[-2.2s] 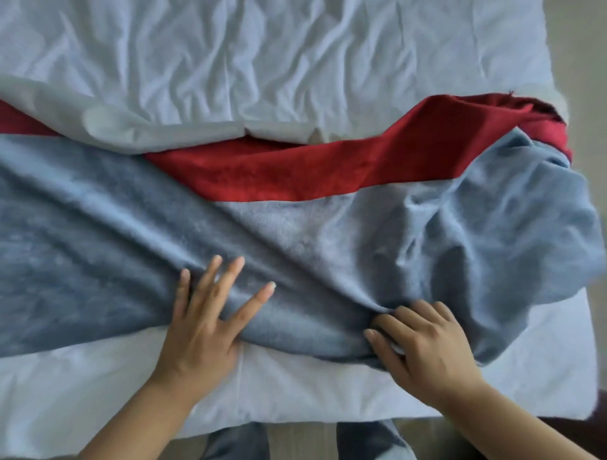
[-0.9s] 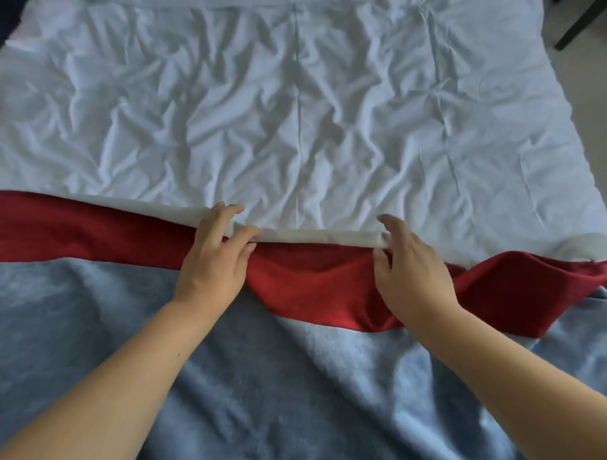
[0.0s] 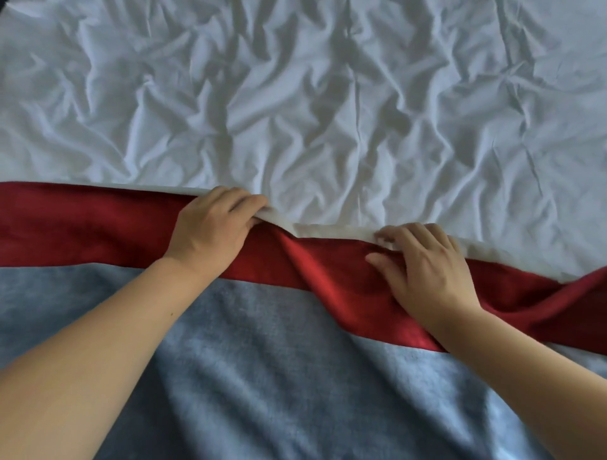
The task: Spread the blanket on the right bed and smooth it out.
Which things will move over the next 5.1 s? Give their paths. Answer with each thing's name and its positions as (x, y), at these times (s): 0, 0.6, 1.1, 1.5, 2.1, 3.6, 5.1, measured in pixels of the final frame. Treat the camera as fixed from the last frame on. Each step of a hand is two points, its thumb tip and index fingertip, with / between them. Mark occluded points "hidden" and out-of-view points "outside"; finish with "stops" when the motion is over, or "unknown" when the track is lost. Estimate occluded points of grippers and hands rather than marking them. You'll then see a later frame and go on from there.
blue-grey blanket with red stripe: (303, 365) (301, 321) (339, 336) (399, 344) (493, 361) (422, 322) (503, 358)
left hand: (251, 214)/(254, 202) (268, 156)/(272, 146) (379, 257)/(358, 213) (569, 250)/(565, 242) (593, 290)/(591, 267) (601, 386)/(559, 318) outside
right hand: (375, 253)/(385, 241) (400, 164)/(382, 144) (425, 294)/(422, 253) outside outside outside outside

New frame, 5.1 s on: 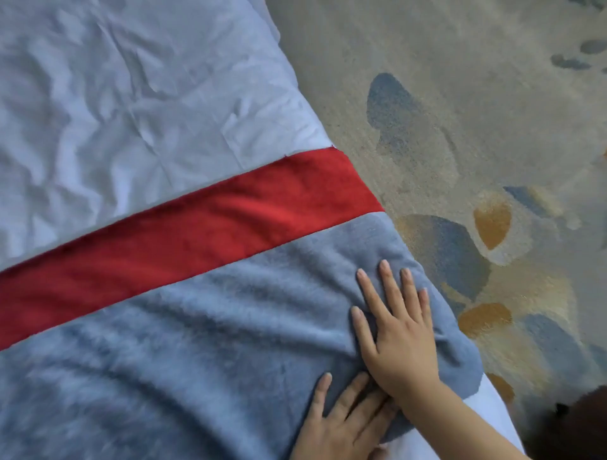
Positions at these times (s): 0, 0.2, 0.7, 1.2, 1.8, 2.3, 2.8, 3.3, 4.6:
blue-grey blanket with red stripe: (85, 389) (36, 421) (62, 403) (9, 403) (28, 381) (62, 367) (64, 355) (29, 383) outside
left hand: (375, 456)/(389, 407) (342, 419)/(379, 419) (95, 378)/(93, 337) outside outside (73, 246)/(78, 229) (114, 213)/(114, 215) (158, 285)/(147, 251) outside
right hand: (358, 315)/(364, 274) (352, 313)/(368, 277) (120, 349)/(132, 301) outside outside (129, 238)/(128, 212) (200, 178)/(195, 185) (189, 272)/(190, 236) outside

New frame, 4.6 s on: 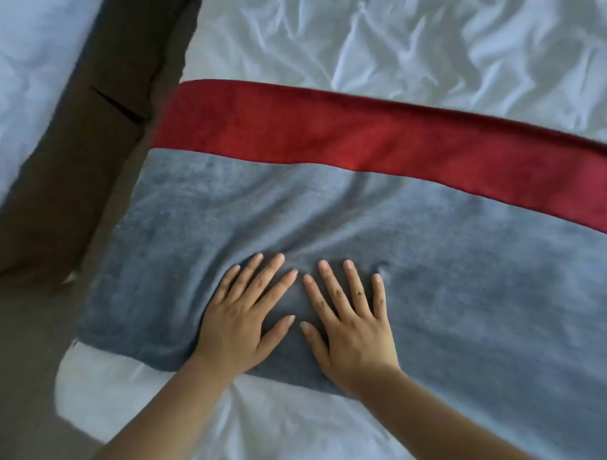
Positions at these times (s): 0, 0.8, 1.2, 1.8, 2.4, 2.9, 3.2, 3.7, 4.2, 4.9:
blue-grey blanket with red stripe: (446, 261) (453, 277) (502, 287) (483, 285) (440, 285) (429, 272) (457, 266) (519, 276) (504, 275) (520, 282)
left hand: (288, 312)/(289, 269) (190, 250)/(177, 216) (222, 190)/(199, 160) (339, 261)/(333, 216) (559, 326)/(543, 269) outside outside outside outside outside
right hand: (307, 323)/(313, 279) (215, 295)/(215, 252) (332, 268)/(348, 228) (442, 278)/(460, 240) (600, 345)/outside outside outside outside outside outside

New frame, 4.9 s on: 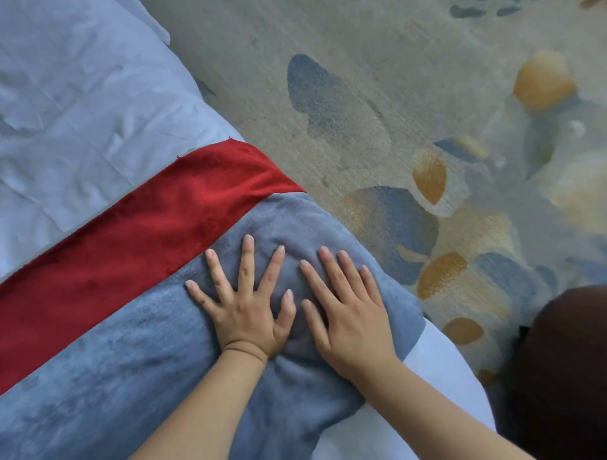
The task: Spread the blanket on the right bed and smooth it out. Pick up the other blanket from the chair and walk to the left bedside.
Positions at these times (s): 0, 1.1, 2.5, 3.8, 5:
blue-grey blanket with red stripe: (114, 384) outside hidden hidden hidden
left hand: (287, 287)/(273, 245) (167, 369)/(145, 328) unknown
right hand: (308, 300)/(310, 261) (181, 379)/(172, 335) unknown

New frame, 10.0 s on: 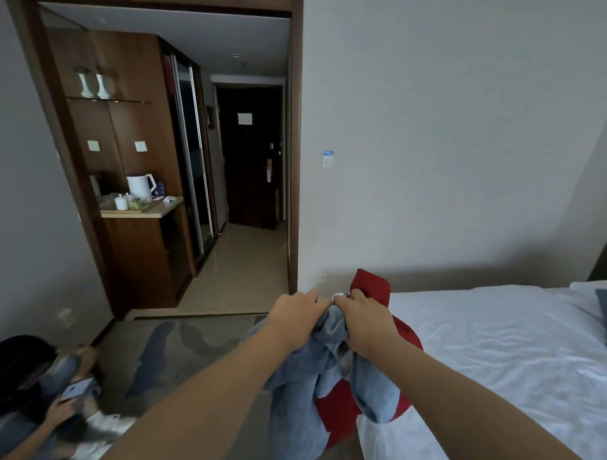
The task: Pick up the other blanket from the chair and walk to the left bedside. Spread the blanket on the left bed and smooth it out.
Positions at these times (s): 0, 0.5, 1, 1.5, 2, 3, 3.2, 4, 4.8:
blue-grey blanket with red stripe: (332, 365) (310, 277) (333, 247) (445, 275) (511, 318) (500, 316) (476, 343) (461, 389) (450, 404)
left hand: (311, 325)/(322, 306) (294, 255)/(299, 244) (324, 234)/(332, 228) (440, 253)/(448, 248) (513, 284)/(525, 282) (492, 283)/(512, 283) (464, 321)/(483, 322) (427, 372)/(448, 371) (438, 372)/(454, 371)
right hand: (338, 324)/(337, 306) (311, 255)/(311, 243) (340, 242)/(341, 230) (453, 262)/(460, 252) (531, 301)/(542, 290) (512, 312)/(533, 291) (478, 354)/(502, 333) (442, 400)/(458, 389) (405, 369)/(422, 358)

